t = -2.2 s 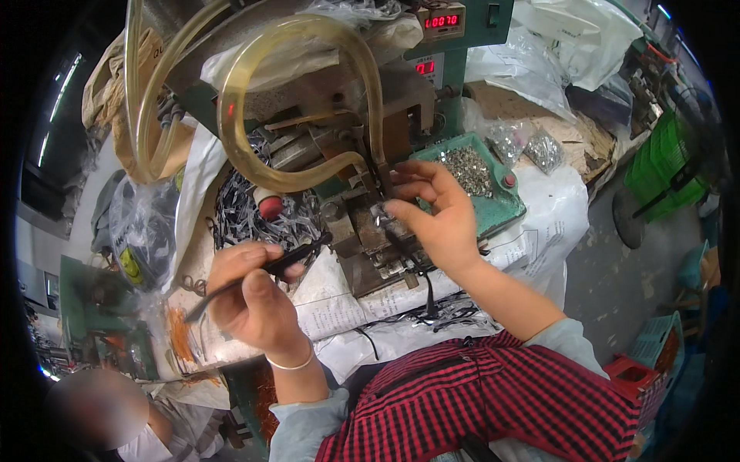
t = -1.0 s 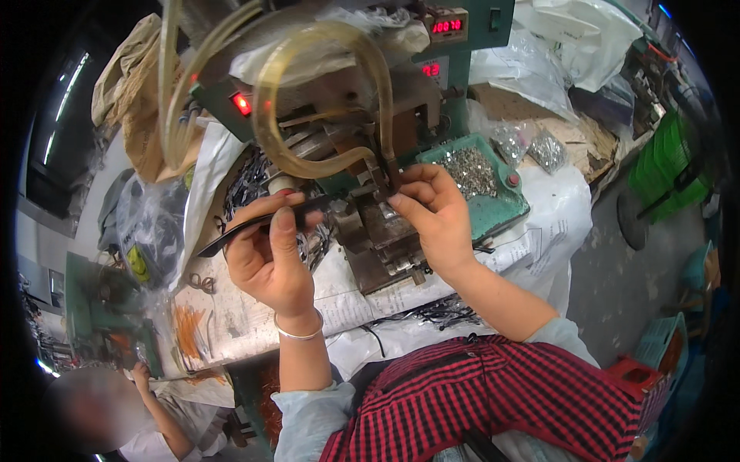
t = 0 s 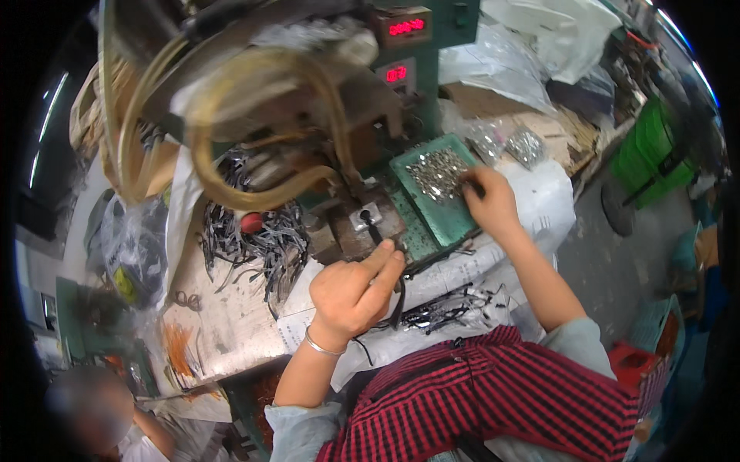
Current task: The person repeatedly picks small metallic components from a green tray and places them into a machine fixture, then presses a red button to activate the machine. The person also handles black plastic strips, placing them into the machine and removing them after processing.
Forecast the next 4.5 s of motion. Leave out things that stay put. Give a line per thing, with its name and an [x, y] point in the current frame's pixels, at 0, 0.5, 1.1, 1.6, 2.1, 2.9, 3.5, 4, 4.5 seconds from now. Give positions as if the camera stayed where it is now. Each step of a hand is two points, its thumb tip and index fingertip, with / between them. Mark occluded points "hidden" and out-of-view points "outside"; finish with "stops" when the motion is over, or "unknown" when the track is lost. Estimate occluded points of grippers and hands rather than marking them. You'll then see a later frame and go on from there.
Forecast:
dark gray plastic eyeglass temple: hidden hidden hidden [245, 279] [378, 349] [213, 242] [396, 270] [408, 265] [402, 266]
left hand: [387, 264]/[399, 252] [334, 316]/[335, 304] [225, 262]/[225, 253] [234, 273]/[234, 260] [390, 318]/[396, 307] [227, 222]/[234, 211] [385, 255]/[394, 246] [392, 267]/[394, 249] [226, 266]/[223, 253]
right hand: [470, 189]/[466, 179] [454, 201]/[457, 198] [457, 204]/[457, 196] [467, 205]/[467, 197] [457, 205]/[458, 200] [364, 218]/[379, 180] [463, 194]/[456, 181] [463, 202]/[465, 195] [459, 196]/[462, 192]

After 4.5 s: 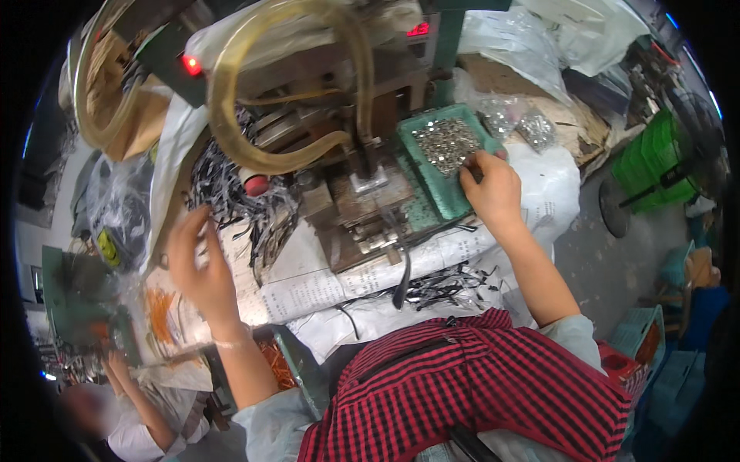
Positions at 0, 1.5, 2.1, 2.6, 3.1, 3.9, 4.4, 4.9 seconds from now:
translucent gray eyeglass temple: hidden [224, 222] [320, 247] [400, 241] [401, 237] [401, 237] [401, 237] hidden
translucent gray eyeglass temple: hidden hidden hidden hidden hidden [227, 187] [263, 238] [401, 239]
left hand: [211, 228]/[209, 213] [212, 213]/[211, 199] [355, 224]/[349, 218] [397, 217]/[399, 214] [209, 278]/[207, 273] [226, 191]/[226, 188] [283, 226]/[271, 216] [400, 229]/[404, 228]
right hand: [468, 172]/[472, 168] [369, 175]/[391, 153] [401, 195]/[395, 131] [481, 180]/[482, 170] [477, 168]/[476, 161] [448, 179]/[442, 165] [379, 170]/[393, 126] [482, 141]/[489, 114]

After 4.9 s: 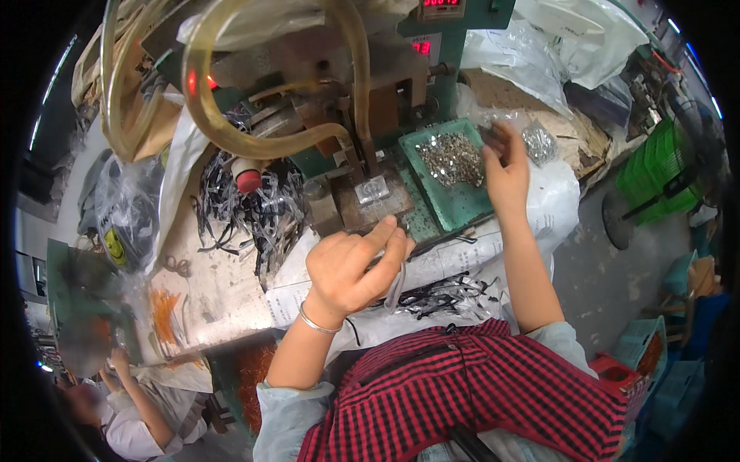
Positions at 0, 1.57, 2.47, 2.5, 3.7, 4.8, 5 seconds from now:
black plastic eyeglass temple: hidden [243, 225] [255, 257] [238, 254] [397, 250] [392, 239] [392, 239]
translucent gray eyeglass temple: hidden hidden hidden hidden hidden [247, 209] [255, 244]
left hand: [399, 238]/[401, 237] [247, 206]/[252, 209] [264, 245]/[258, 234] [252, 232]/[248, 220] [393, 258]/[398, 245] [255, 208]/[256, 201] [262, 224]/[263, 220]
right hand: [478, 154]/[486, 128] [405, 179]/[402, 166] [368, 193]/[379, 150] [368, 191]/[381, 150] [460, 196]/[466, 192] [434, 187]/[430, 172] [379, 178]/[386, 147]

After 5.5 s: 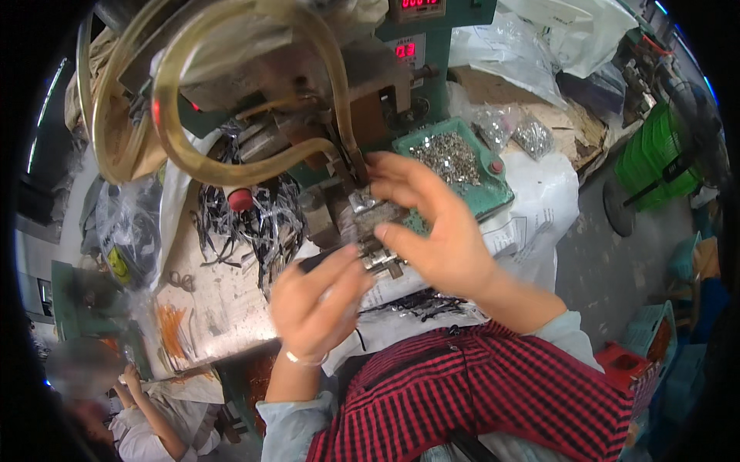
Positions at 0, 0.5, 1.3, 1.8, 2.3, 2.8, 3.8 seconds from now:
translucent gray eyeglass temple: [326, 261] [398, 257] [399, 253] [399, 253] hidden hidden hidden
translucent gray eyeglass temple: hidden hidden hidden [248, 218] [266, 257] [403, 254] [404, 250]
left hand: [366, 271]/[357, 266] [398, 248]/[400, 244] [241, 237]/[242, 228] [251, 218]/[252, 211] [270, 259]/[264, 253] [403, 243]/[402, 243] [215, 256]/[202, 255]
right hand: [382, 221]/[380, 157] [476, 193]/[477, 185] [467, 183]/[466, 174] [425, 193]/[422, 182] [369, 196]/[384, 153] [486, 153]/[494, 125] [463, 173]/[461, 164]

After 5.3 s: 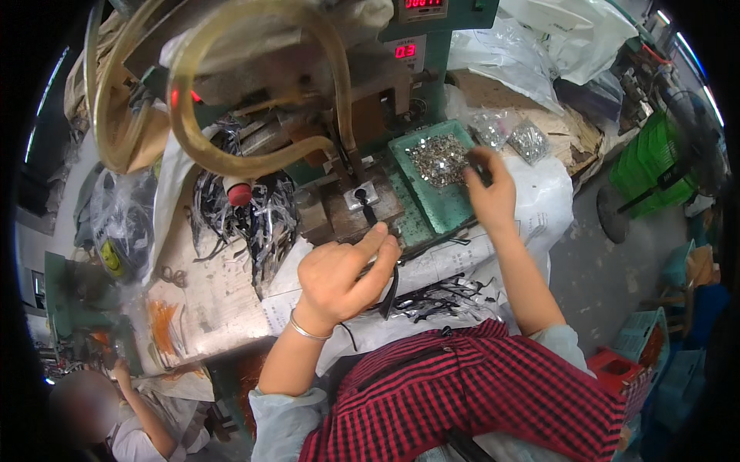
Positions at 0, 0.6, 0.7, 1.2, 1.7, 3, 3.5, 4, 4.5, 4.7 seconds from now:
translucent gray eyeglass temple: hidden hidden hidden [233, 221] [240, 233] [392, 257] [386, 250] stops
left hand: [381, 246]/[391, 241] [251, 295]/[245, 283] [202, 269]/[203, 256] [238, 218]/[236, 216] [233, 222]/[240, 218] [390, 244]/[392, 241] [334, 299]/[330, 286] [240, 234]/[235, 234] [256, 222]/[255, 223] [249, 227]/[251, 224]
right hand: [465, 170]/[469, 151] [463, 181]/[465, 178] [461, 173]/[461, 168] [496, 188]/[495, 181] [385, 174]/[386, 159] [473, 183]/[467, 170] [466, 187]/[466, 181] [469, 183]/[468, 177] [382, 175]/[384, 158] [370, 184]/[382, 152]

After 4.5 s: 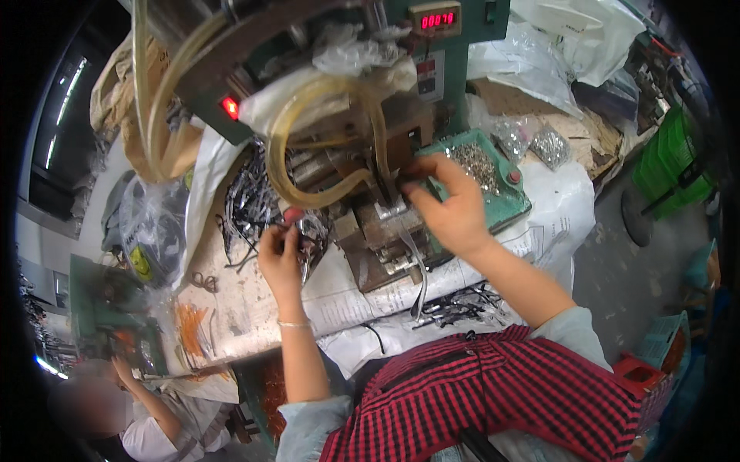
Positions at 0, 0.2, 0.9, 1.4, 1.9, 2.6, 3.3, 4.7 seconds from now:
black plastic eyeglass temple: [275, 239] [276, 242] [418, 259] [419, 255] [419, 255] [419, 255] hidden hidden
black plastic eyeglass temple: hidden hidden hidden hidden [239, 241] [281, 243] [416, 259] [421, 256]
left hand: [291, 232]/[290, 234] [285, 237]/[287, 234] [424, 246]/[421, 247] [316, 327]/[309, 316] [248, 239]/[241, 245] [285, 238]/[288, 237] [422, 247]/[420, 247] [276, 234]/[278, 226]
right hand: [413, 189]/[414, 172] [402, 197]/[412, 166] [504, 179]/[506, 158] [502, 196]/[504, 193] [490, 193]/[490, 184] [403, 198]/[414, 162] [500, 182]/[502, 161] [456, 196]/[448, 186]

